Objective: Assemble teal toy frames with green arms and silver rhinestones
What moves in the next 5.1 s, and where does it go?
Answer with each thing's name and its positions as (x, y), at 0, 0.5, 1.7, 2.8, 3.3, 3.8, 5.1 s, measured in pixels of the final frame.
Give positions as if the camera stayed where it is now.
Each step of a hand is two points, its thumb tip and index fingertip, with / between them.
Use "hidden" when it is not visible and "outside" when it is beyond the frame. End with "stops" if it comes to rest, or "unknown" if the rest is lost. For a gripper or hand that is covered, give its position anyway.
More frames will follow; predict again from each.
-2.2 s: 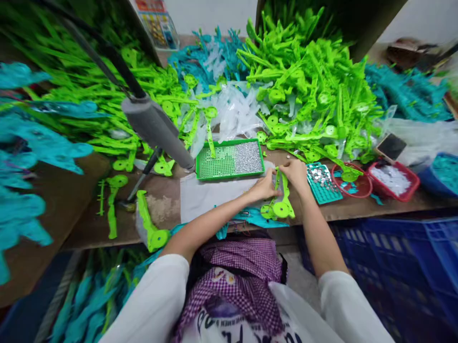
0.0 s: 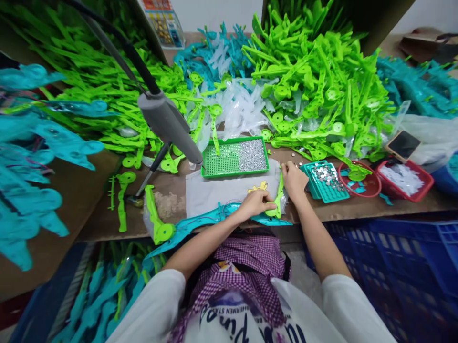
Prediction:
green toy arm with clear insert: (279, 196) (278, 199) (281, 191) (282, 176) (280, 175) hidden (280, 191)
gray electric screwdriver: (169, 126) (169, 126) (169, 126) (215, 120) (235, 123) (236, 122) (311, 137)
right hand: (283, 166)/(286, 169) (281, 174)/(279, 167) (294, 186)/(290, 181) (184, 129)/(190, 121) (212, 122)/(215, 128) (214, 121)/(216, 125) (297, 136)/(294, 142)

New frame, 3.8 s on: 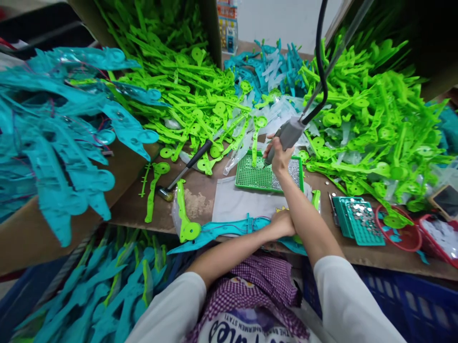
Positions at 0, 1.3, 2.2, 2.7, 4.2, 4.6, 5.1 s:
green toy arm with clear insert: hidden (333, 223) (313, 230) (313, 223) (321, 228) (314, 226) (314, 227)
gray electric screwdriver: (286, 138) (369, 174) (300, 135) (336, 133) (332, 141) (303, 134) (309, 133)
right hand: (274, 136)/(269, 138) (357, 171)/(346, 174) (292, 134)/(284, 139) (327, 136)/(310, 136) (328, 152)/(312, 154) (294, 135)/(287, 141) (300, 132)/(290, 137)

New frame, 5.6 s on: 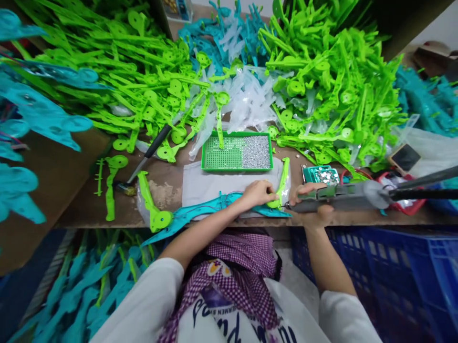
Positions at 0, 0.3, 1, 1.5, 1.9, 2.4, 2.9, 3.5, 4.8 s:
teal toy frame with green arms: (218, 204) (218, 204) (218, 204) (209, 213) (226, 207) stops
green toy arm with clear insert: (283, 184) (283, 187) (283, 187) (276, 195) stops
gray electric screwdriver: (342, 198) (344, 205) (331, 205) (302, 153) (89, 32) stops
left hand: (278, 198)/(273, 197) (278, 198)/(272, 197) (278, 198)/(273, 197) (259, 199)/(262, 196) (225, 207)/(231, 206) (230, 209)/(233, 209) (239, 195)/(244, 193) (231, 204)/(232, 203) (231, 209)/(228, 210)
right hand: (331, 209)/(304, 192) (325, 210)/(304, 193) (310, 213)/(297, 201) (272, 172)/(274, 173) (254, 225)/(256, 220) (236, 222)/(241, 223) (237, 227)/(234, 222) (242, 220)/(237, 217) (223, 201)/(224, 199)

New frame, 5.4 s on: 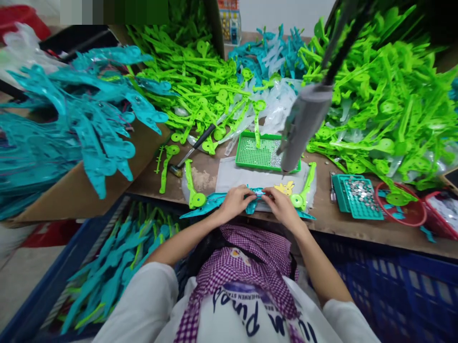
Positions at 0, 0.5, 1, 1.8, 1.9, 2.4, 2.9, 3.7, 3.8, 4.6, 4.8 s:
teal toy frame with green arms: (252, 198) (252, 197) (250, 196) (250, 196) (250, 196) (250, 196) (250, 196) (252, 199) (252, 199) (260, 193) (264, 192)
green toy arm with clear insert: (307, 188) (307, 188) (307, 188) (307, 188) (307, 188) (307, 188) (307, 188) (307, 188) (307, 188) (327, 187) (332, 186)
right hand: (264, 197)/(261, 194) (263, 192)/(258, 191) (258, 192)/(255, 192) (258, 191)/(259, 193) (258, 192)/(259, 194) (257, 192)/(258, 193) (257, 194)/(255, 192) (257, 193)/(257, 192) (258, 192)/(256, 191) (317, 202)/(308, 206) (320, 201)/(308, 204)

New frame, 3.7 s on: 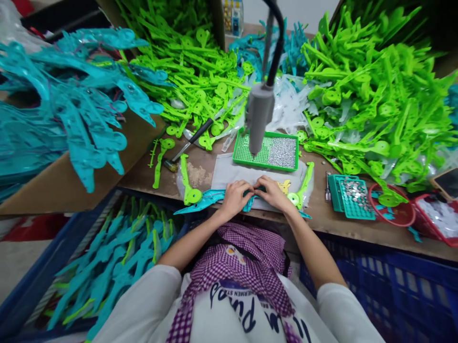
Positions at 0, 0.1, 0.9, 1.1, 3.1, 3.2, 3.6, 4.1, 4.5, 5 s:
teal toy frame with green arms: (248, 196) (248, 196) (256, 190) (261, 190) (290, 212) (253, 204) (258, 202) (260, 201) (256, 203) (253, 211)
green toy arm with clear insert: (304, 187) (304, 187) (313, 186) (316, 184) (372, 189) (317, 178) (320, 176) (325, 183) (320, 185) (319, 193)
right hand: (254, 190)/(254, 190) (254, 190)/(253, 188) (313, 201)/(304, 204) (316, 200)/(304, 202) (305, 206)/(288, 216) (308, 205)/(289, 215) (308, 203)/(288, 209) (321, 203)/(300, 223) (299, 218)/(296, 223) (291, 237)/(291, 238)

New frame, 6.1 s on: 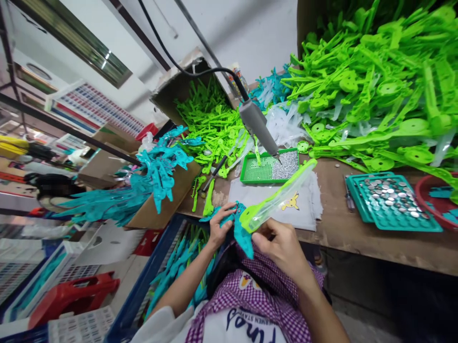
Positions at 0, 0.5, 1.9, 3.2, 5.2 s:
teal toy frame with green arms: (235, 217) (252, 210) (251, 205) hidden (251, 206)
green toy arm with clear insert: (276, 196) (308, 200) (320, 190) stops
left hand: (233, 220)/(237, 212) (253, 217)/(257, 208) (259, 214)/(260, 204) unknown
right hand: (255, 233)/(260, 239) (299, 219)/(297, 229) (273, 191)/(273, 185) (253, 124)/(256, 121) unknown

